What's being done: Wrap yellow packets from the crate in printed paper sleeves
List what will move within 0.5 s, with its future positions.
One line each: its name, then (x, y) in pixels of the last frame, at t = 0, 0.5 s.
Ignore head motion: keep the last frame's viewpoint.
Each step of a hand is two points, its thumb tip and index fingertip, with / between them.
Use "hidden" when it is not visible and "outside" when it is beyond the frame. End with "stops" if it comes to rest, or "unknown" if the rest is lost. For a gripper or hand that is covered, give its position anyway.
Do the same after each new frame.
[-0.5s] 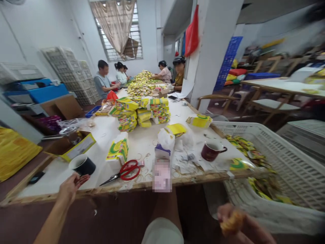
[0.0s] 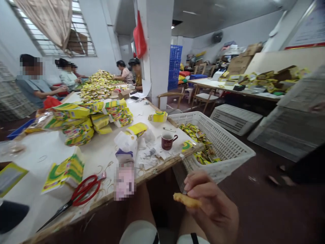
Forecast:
golden-brown biscuit: (187, 200) (223, 208)
right hand: (189, 203)/(190, 200) (227, 213)/(227, 208)

